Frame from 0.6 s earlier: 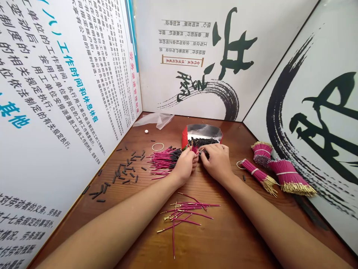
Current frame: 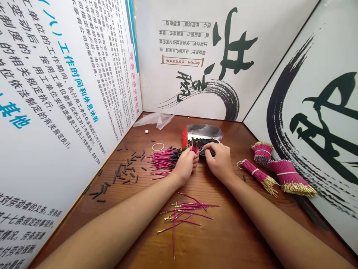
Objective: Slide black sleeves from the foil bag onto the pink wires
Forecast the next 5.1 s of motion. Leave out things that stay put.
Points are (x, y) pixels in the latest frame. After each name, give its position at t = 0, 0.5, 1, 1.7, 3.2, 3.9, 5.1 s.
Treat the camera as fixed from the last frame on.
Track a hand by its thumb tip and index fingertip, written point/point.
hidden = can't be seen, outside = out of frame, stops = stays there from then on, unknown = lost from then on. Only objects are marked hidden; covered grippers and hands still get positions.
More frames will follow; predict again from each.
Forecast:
right hand: (207, 150)/(203, 151) (205, 150)/(204, 150) (206, 150)/(205, 151) (211, 147)/(206, 146) (207, 150)/(208, 147) (199, 153)/(202, 150) (203, 155)/(197, 155)

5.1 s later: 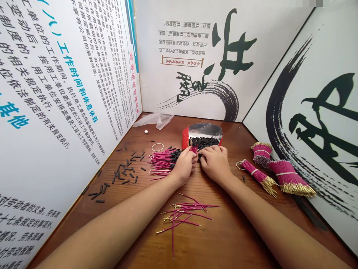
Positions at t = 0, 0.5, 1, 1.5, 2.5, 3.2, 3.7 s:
right hand: (202, 156)/(196, 156) (201, 154)/(198, 154) (207, 149)/(201, 147) (208, 151)/(198, 142) (208, 150)/(202, 144) (209, 151)/(204, 148) (210, 150)/(205, 149)

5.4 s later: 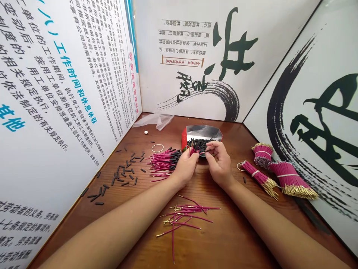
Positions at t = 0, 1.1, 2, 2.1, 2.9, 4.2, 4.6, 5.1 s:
right hand: (207, 152)/(206, 146) (206, 151)/(204, 144) (207, 156)/(199, 144) stops

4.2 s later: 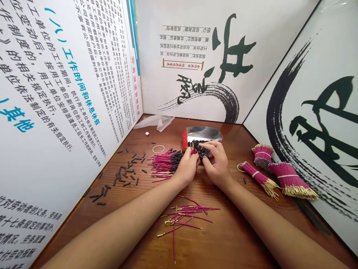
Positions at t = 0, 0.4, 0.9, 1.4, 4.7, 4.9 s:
left hand: (199, 155)/(196, 154) (198, 153)/(196, 152) (200, 151)/(195, 153) (200, 151)/(197, 151) (205, 152)/(201, 152) (205, 153)/(203, 151)
right hand: (205, 157)/(199, 146) (206, 156)/(199, 146) (206, 155)/(200, 147) (206, 155)/(202, 146) (208, 155)/(205, 151) (208, 156)/(204, 146)

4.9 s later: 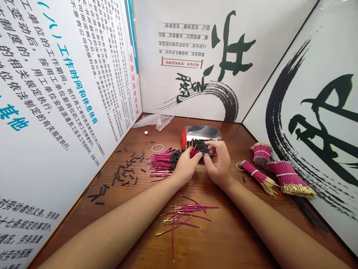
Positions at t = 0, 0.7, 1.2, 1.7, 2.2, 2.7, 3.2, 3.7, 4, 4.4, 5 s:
right hand: (207, 154)/(203, 145) (205, 158)/(196, 145) (206, 157)/(199, 148) (206, 155)/(201, 150) (206, 155)/(203, 152) (206, 154)/(202, 151) (200, 156)/(199, 153) (204, 155)/(203, 154) (205, 154)/(202, 154) (203, 150)/(201, 149) (207, 145)/(204, 145)

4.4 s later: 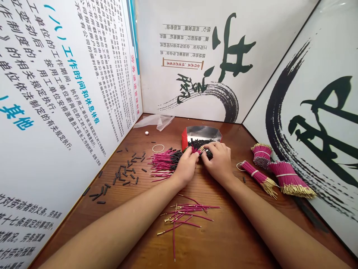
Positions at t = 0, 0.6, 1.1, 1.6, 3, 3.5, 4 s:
right hand: (204, 151)/(202, 149) (207, 145)/(204, 146) (206, 146)/(203, 148) (202, 150)/(204, 147) (201, 157)/(197, 156) (203, 151)/(199, 150) (209, 145)/(208, 143)

